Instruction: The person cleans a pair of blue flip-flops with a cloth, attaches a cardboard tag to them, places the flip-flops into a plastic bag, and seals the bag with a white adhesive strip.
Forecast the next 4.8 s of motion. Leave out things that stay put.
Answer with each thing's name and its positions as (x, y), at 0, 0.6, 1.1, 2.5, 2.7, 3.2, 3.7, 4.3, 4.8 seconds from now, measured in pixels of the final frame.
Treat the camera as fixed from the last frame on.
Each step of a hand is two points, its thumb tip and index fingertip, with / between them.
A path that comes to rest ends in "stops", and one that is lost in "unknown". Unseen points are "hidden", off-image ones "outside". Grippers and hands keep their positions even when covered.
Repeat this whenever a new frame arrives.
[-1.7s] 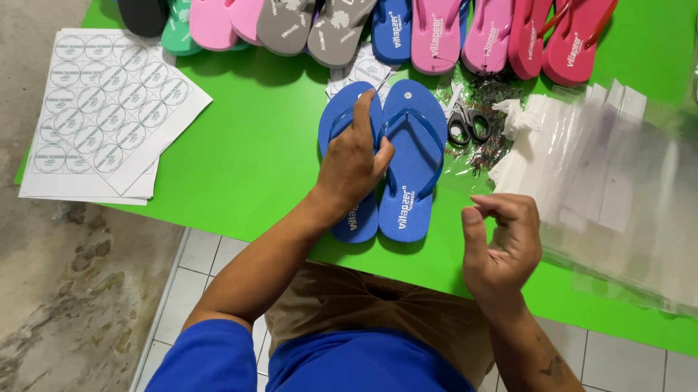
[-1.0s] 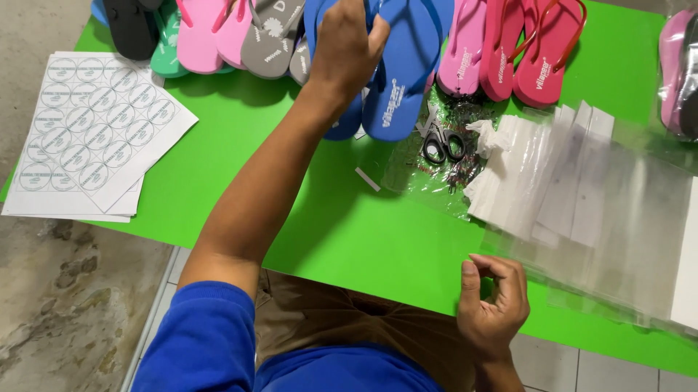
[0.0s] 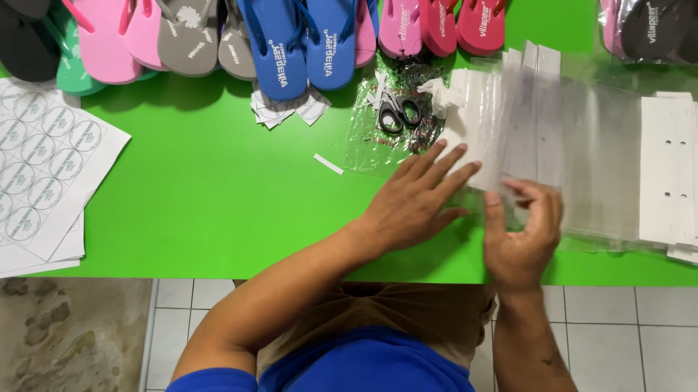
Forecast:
clear plastic bag with white header: (578, 163) (575, 166) (585, 164) (451, 160) (338, 179) (277, 191) (273, 186) (280, 191) (279, 189)
left hand: (466, 209)/(474, 164) (456, 212)/(477, 160) (462, 194)/(463, 154) (306, 168)/(317, 162) (212, 185)/(216, 194) (155, 182)/(92, 167) (322, 205)/(309, 158) (207, 158)/(182, 119) (271, 73)/(227, 53)
right hand: (486, 193)/(505, 187) (485, 217)/(502, 189) (548, 210)/(535, 207) unknown

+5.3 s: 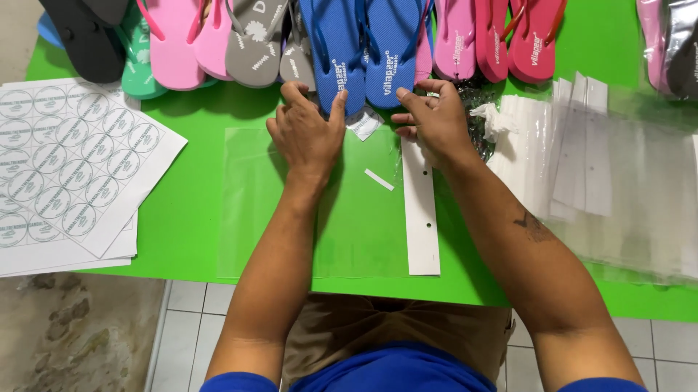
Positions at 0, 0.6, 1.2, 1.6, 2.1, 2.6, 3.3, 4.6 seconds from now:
blue flip-flop (left foot): (334, 41) (376, 36) (400, 55) (404, 56) (474, 103) (490, 94) (481, 86) (494, 89)
blue flip-flop (right foot): (393, 35) (455, 39) (487, 64) (492, 64) (517, 164) (493, 165) (481, 160) (481, 169)
left hand: (345, 94)/(305, 89) (392, 103)/(375, 85) (431, 144)/(416, 131) (431, 148)/(417, 134) (413, 192)/(412, 167) (411, 148)/(408, 138) (400, 113)/(407, 119) (392, 114)/(400, 108)
right hand: (400, 88)/(419, 84) (430, 121)/(437, 103) (448, 144)/(453, 133) (448, 147)/(450, 132) (586, 102)/(589, 76) (558, 111)/(571, 84) (560, 99)/(574, 79) (554, 116)/(559, 91)

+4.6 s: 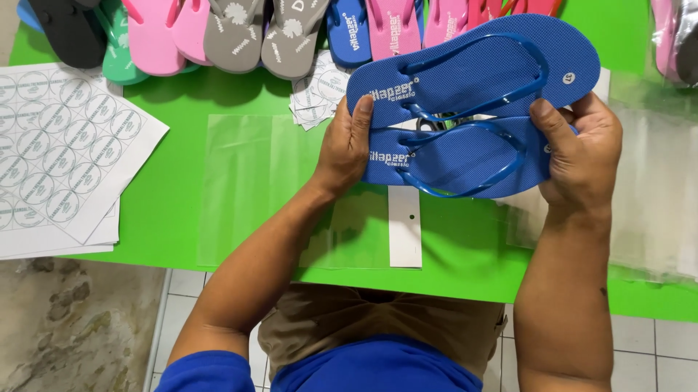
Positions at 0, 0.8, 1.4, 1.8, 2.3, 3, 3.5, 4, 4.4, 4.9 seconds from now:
blue flip-flop (left foot): (474, 74) (595, 129) (589, 140) (578, 145) (499, 142) (506, 147) (459, 154) (431, 158) (428, 167) (410, 155)
blue flip-flop (right foot): (458, 159) (562, 212) (553, 212) (544, 216) (490, 216) (479, 228) (428, 224) (401, 224) (403, 229) (389, 226)
clear plastic bag with white header: (310, 191) (310, 191) (309, 195) (305, 195) (305, 182) (320, 180) (331, 171) (317, 170) (316, 173) (310, 167)
left hand: (367, 100)/(379, 94) (438, 183)/(407, 158) (420, 182)/(401, 146) (401, 180)/(398, 144) (388, 177)/(387, 127) (410, 184)/(411, 129) (416, 222)/(407, 157) (404, 240)/(403, 185) (402, 233)/(406, 189) (405, 231)/(409, 185)
right hand: (535, 103)/(544, 76) (667, 189)/(667, 159) (654, 195)/(674, 171) (640, 191)/(661, 163) (561, 168)/(557, 162) (550, 184)/(566, 167) (486, 198)/(489, 182) (491, 196)/(475, 182) (500, 201)/(494, 206) (464, 210)/(462, 203)

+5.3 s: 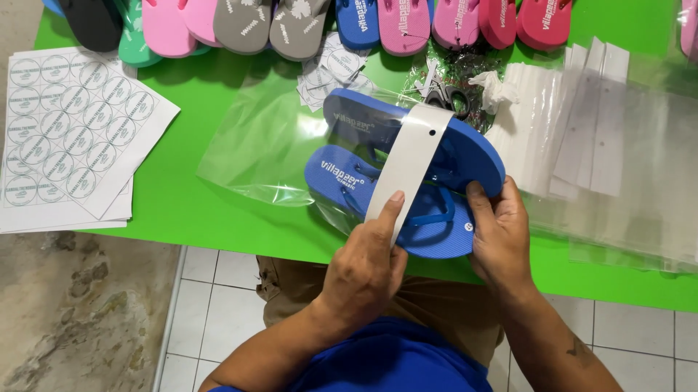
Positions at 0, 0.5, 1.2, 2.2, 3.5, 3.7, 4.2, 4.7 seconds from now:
blue flip-flop (left foot): (414, 136) (392, 142) (362, 132) (345, 124) (333, 126) (332, 125) (329, 129) (327, 131)
blue flip-flop (right foot): (393, 204) (374, 213) (360, 204) (342, 196) (335, 195) (339, 196) (337, 196) (330, 200)
clear plastic bag with white header: (322, 150) (313, 157) (323, 158) (327, 165) (332, 166) (335, 164) (333, 165) (328, 171)
left hand: (390, 239)/(391, 204) (404, 206)/(407, 152) (437, 213)/(457, 151) (429, 239)/(446, 210) (469, 159)/(453, 103) (402, 111)/(394, 73) (386, 130)/(370, 92) (252, 137)/(220, 123)
right hand: (474, 184)/(470, 172) (450, 192)/(446, 175) (452, 175)/(438, 174) (429, 174)/(426, 181) (407, 171)/(407, 157) (412, 174)/(407, 169) (421, 178)/(421, 179) (415, 193)/(412, 182)

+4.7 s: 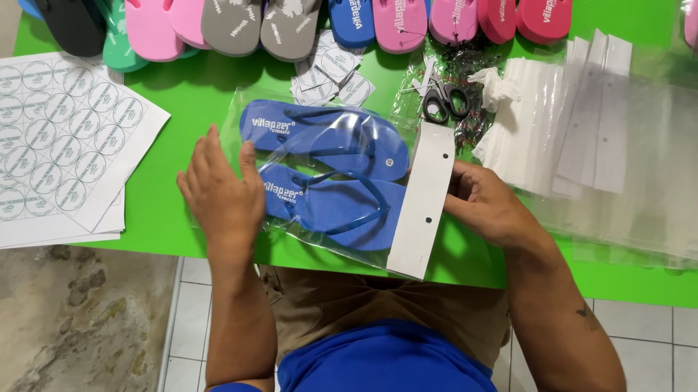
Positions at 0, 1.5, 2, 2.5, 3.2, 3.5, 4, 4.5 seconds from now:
blue flip-flop (left foot): (325, 136) (318, 142) (317, 145) (320, 132) (309, 141) stops
blue flip-flop (right foot): (330, 207) (311, 206) (309, 207) (310, 193) (315, 203) (313, 203) (313, 198) (315, 204)
left hand: (248, 144)/(215, 130) (213, 158)/(215, 163) (426, 232)/(432, 169) (459, 195)/(459, 135) (239, 147)/(187, 137) (215, 157)/(218, 168) (221, 149)/(226, 150) (222, 146)/(211, 132)
right hand: (418, 198)/(414, 187) (402, 229)/(389, 196) (412, 219)/(404, 205) (416, 179)/(407, 172) (394, 233)/(391, 186) (367, 249)/(374, 177) (374, 222)/(371, 172) (395, 225)/(378, 174)

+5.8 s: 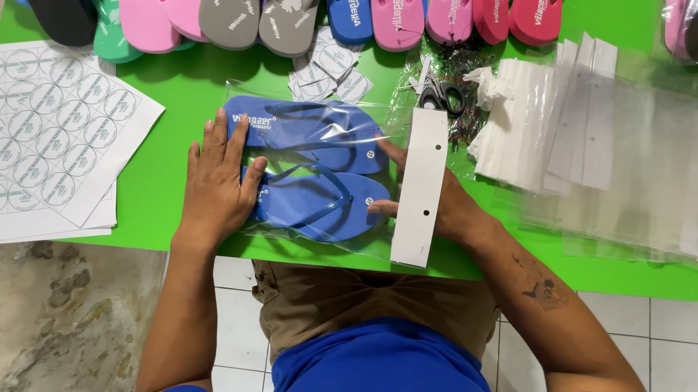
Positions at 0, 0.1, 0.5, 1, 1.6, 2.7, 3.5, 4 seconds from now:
blue flip-flop (left foot): (308, 133) (308, 133) (309, 132) (310, 133) (312, 131) (322, 131) stops
blue flip-flop (right foot): (308, 201) (307, 202) (307, 203) (309, 202) (309, 201) (325, 198) stops
clear plastic bag with white header: (327, 174) (327, 174) (327, 174) (328, 174) (330, 174) (337, 174) (351, 170) (352, 168)
left hand: (264, 160)/(245, 120) (264, 158)/(245, 120) (264, 155)/(253, 111) (269, 138)/(254, 101) (258, 127)/(232, 98) (294, 145)/(267, 102) (338, 83)/(330, 49) (336, 53)/(325, 61)
right hand: (374, 206)/(380, 137) (370, 204)/(378, 137) (365, 215)/(355, 156) (363, 222)/(354, 154) (396, 192)/(385, 157) (433, 146)/(449, 167) (445, 141)/(458, 160) (442, 143)/(453, 161)

